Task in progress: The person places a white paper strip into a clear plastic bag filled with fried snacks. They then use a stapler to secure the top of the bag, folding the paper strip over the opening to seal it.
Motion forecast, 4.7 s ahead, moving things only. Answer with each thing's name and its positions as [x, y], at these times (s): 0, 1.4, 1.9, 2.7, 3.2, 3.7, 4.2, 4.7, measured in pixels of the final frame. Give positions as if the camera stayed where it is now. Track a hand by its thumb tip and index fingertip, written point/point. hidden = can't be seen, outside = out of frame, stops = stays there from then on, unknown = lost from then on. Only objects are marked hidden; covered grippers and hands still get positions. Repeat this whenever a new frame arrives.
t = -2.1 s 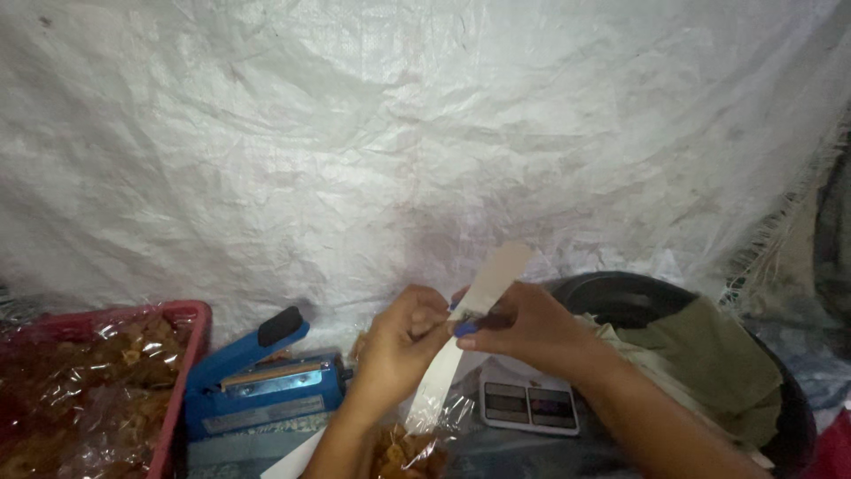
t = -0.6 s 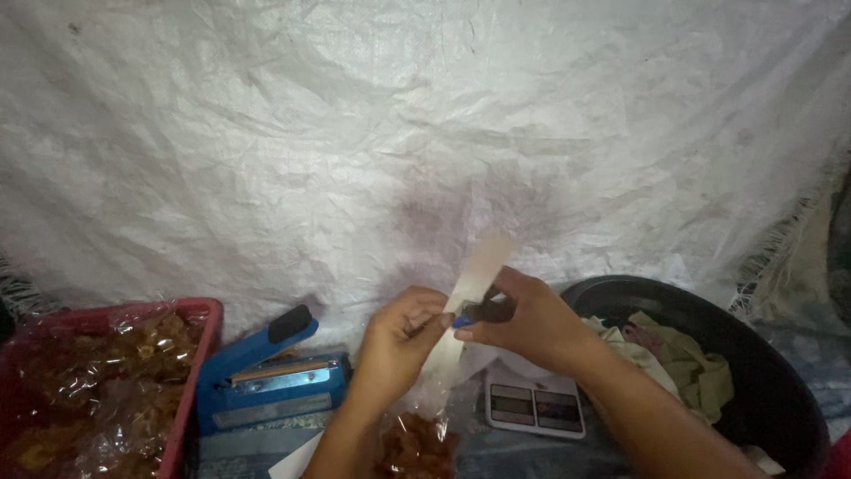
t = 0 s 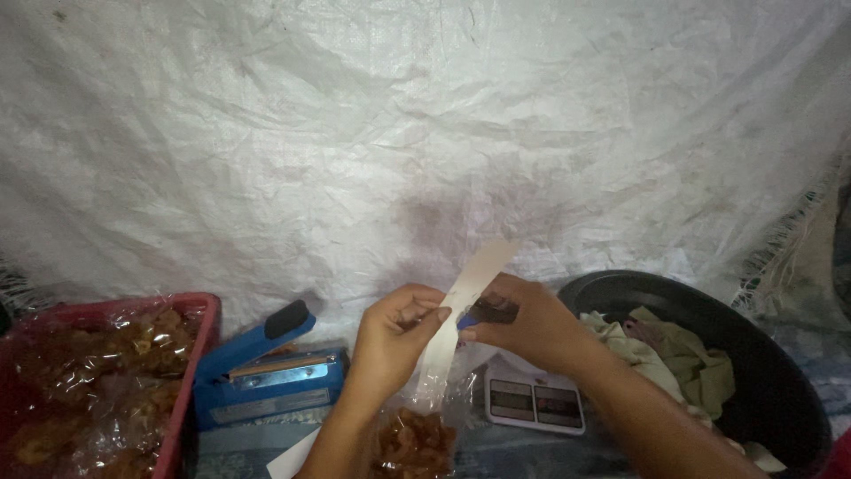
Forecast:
white paper strip with attached snack bags: [439, 362] [456, 365] [462, 370] [464, 379] [472, 366] [466, 363] [475, 363] [469, 354]
small blue stapler: [484, 314] [484, 323] [488, 323] [490, 329] [515, 331] [498, 452] [518, 459] [518, 459]
left hand: [446, 315]/[449, 306] [458, 322]/[463, 302] [461, 322]/[444, 295] [476, 348]/[468, 302] [479, 331]/[477, 310] [466, 317]/[471, 312] [476, 324]/[481, 317] [456, 305]/[491, 321]
right hand: [468, 336]/[469, 306] [469, 344]/[471, 315] [472, 344]/[475, 314] [475, 352]/[472, 324] [499, 352]/[494, 308] [495, 471]/[495, 445] [501, 327]/[497, 304] [477, 296]/[476, 297]

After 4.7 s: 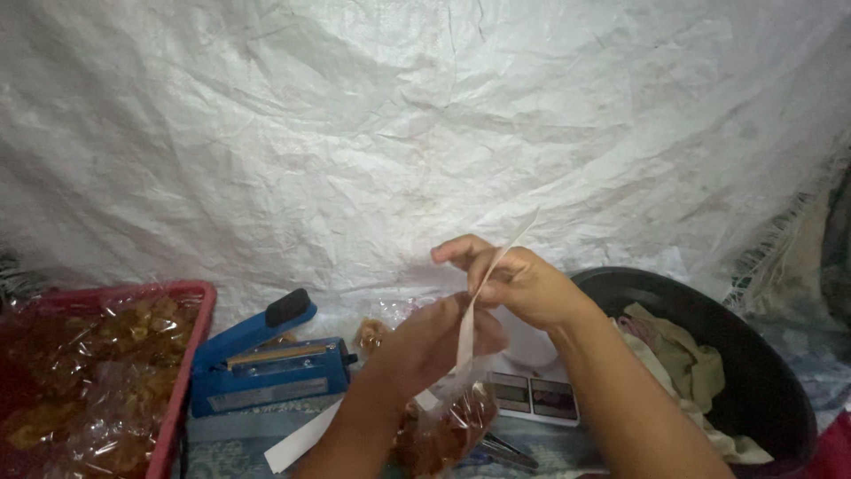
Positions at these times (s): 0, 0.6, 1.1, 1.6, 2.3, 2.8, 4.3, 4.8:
white paper strip with attached snack bags: [465, 349] [463, 327] [465, 328] [469, 333] [474, 343] [476, 346] [482, 348] [484, 324]
left hand: [453, 301]/[487, 317] [457, 291]/[462, 283] [462, 295]/[463, 282] [467, 296]/[469, 290] [489, 316]/[495, 319] [491, 322]/[493, 325] [500, 328]/[497, 326] [469, 310]/[486, 291]
right hand: [474, 292]/[473, 293] [471, 301]/[459, 293] [477, 300]/[468, 288] [483, 294]/[470, 290] [503, 300]/[498, 304] [505, 310]/[500, 312] [512, 321]/[504, 312] [496, 278]/[496, 269]

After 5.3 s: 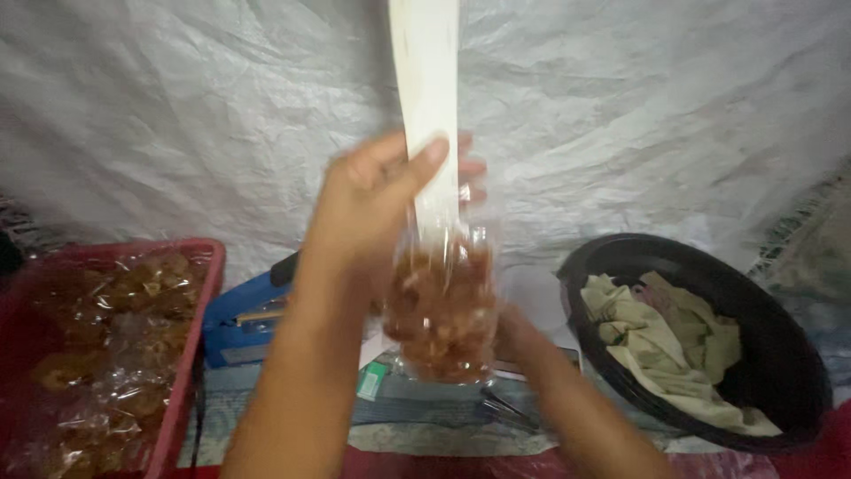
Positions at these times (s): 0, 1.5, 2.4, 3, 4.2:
white paper strip with attached snack bags: [436, 206] [386, 237] [434, 231] [433, 225] [445, 205]
clear bag of fried snacks: hidden hidden [452, 288] [423, 269] [438, 242]
left hand: [439, 150]/[458, 145] [386, 191]/[403, 174] [437, 211]/[445, 220] [423, 234]/[432, 227] [383, 244]/[431, 266]
right hand: [461, 263]/[428, 264] [389, 285]/[389, 281] [471, 226]/[471, 224] [448, 211]/[451, 214] [447, 194]/[455, 197]

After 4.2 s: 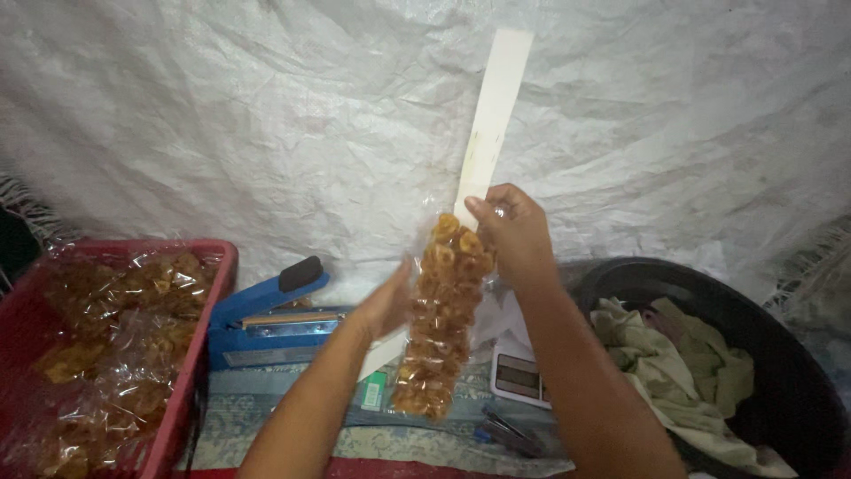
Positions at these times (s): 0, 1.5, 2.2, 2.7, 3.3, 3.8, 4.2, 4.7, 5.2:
white paper strip with attached snack bags: [468, 213] [442, 244] [450, 242] [439, 248] [451, 266] [449, 255] [450, 254] [453, 256] [455, 266]
small blue stapler: [508, 434] [508, 434] [508, 434] [508, 434] [528, 347] [466, 246] [468, 250] [468, 255] [466, 263]
clear bag of fried snacks: [459, 247] [439, 275] [444, 276] [433, 284] [439, 311] [438, 309] [438, 310] [439, 316] [441, 322]
left hand: [404, 248]/[451, 273] [414, 242]/[415, 240] [417, 217]/[433, 230] [431, 237]/[430, 235] [442, 259]/[442, 260] [440, 259]/[443, 259] [438, 263]/[442, 260] [438, 268]/[443, 256] [440, 273]/[449, 255]
right hand: [471, 202]/[479, 206] [445, 237]/[449, 237] [451, 237]/[457, 239] [488, 243]/[478, 241] [538, 359]/[531, 347] [457, 266]/[466, 240] [458, 275]/[467, 247] [456, 279]/[462, 256] [457, 287]/[468, 259]

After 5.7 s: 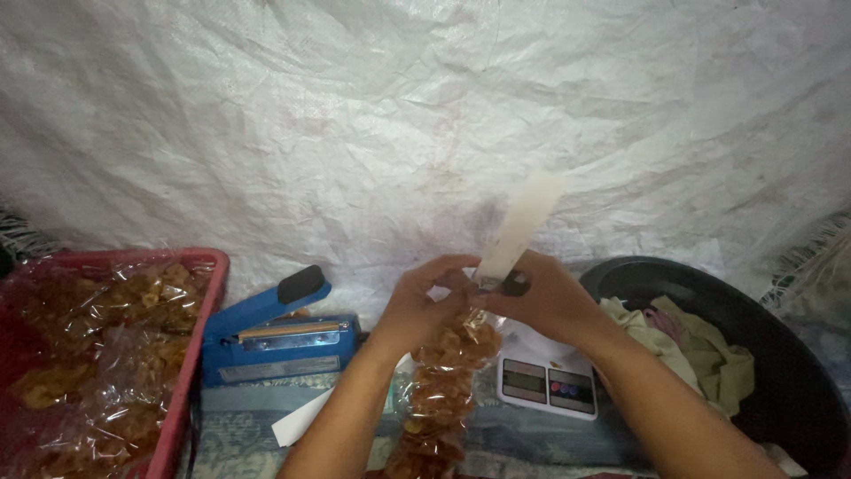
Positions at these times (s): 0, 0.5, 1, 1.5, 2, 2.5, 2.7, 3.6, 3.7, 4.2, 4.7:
white paper strip with attached snack bags: [487, 282] [494, 280] [495, 281] [490, 288] [490, 295] [470, 273] [448, 268] [444, 252] [455, 250] [470, 263] [432, 261]
small blue stapler: [503, 283] [502, 284] [502, 284] [538, 269] [541, 276] [554, 263] [497, 366] [483, 364] stops
clear bag of fried snacks: [460, 339] [463, 340] [462, 341] [462, 340] [461, 347] [459, 326] [453, 315] [441, 326] [445, 325] [462, 307] [445, 310]
left hand: [468, 294]/[478, 264] [473, 296]/[485, 267] [475, 297]/[469, 244] [477, 293]/[478, 269] [481, 289]/[483, 278] [466, 272]/[463, 276] [445, 255]/[442, 262] [439, 262]/[431, 265] [446, 269]/[440, 267] [453, 252]/[451, 236] [444, 268]/[446, 248]
right hand: [478, 303]/[480, 278] [479, 304]/[482, 290] [480, 298]/[485, 280] [526, 273]/[524, 253] [500, 279]/[509, 272] [520, 273]/[520, 260] [482, 375]/[488, 350] [434, 257]/[452, 247] [434, 248]/[453, 255] [467, 251]/[470, 233] [432, 246]/[432, 222]

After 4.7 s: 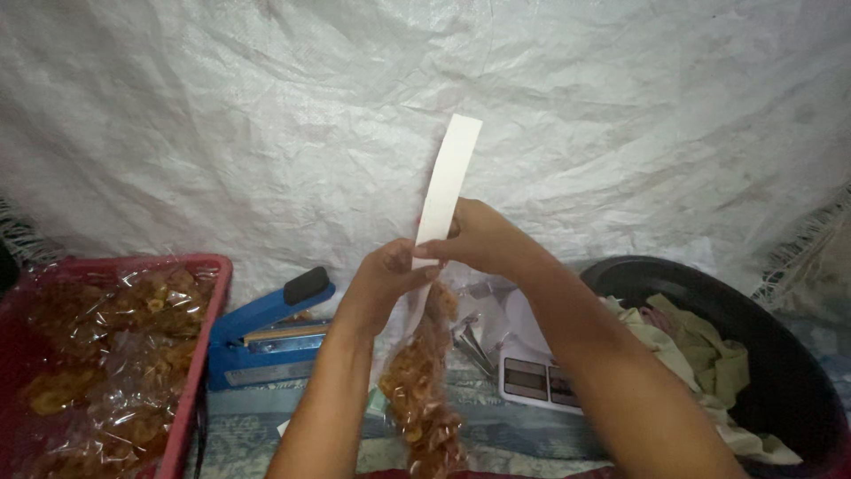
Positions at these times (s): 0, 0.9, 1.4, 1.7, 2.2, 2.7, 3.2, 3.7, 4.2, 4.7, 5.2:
white paper strip with attached snack bags: [424, 266] [438, 284] [443, 282] [444, 284] [445, 287] [447, 288] [449, 288] [451, 291] stops
clear bag of fried snacks: [436, 313] [441, 327] [445, 329] [445, 329] [446, 333] [447, 335] [448, 336] [448, 341] [451, 345] stops
left hand: [436, 273]/[437, 255] [447, 284]/[450, 284] [449, 290]/[454, 283] [451, 292]/[455, 289] [455, 294]/[456, 290] [455, 298]/[456, 291] [452, 298]/[456, 295] [455, 301]/[458, 299] [457, 304]/[458, 302] [459, 310]/[463, 304] [459, 305]/[466, 299]
right hand: [424, 251]/[423, 230] [461, 271]/[454, 259] [457, 271]/[459, 266] [456, 277]/[455, 269] [468, 283]/[460, 268] [467, 281]/[459, 269] [471, 286]/[461, 274] [472, 290]/[463, 278] [474, 295]/[465, 281] [472, 299]/[461, 268] [477, 290]/[467, 266]

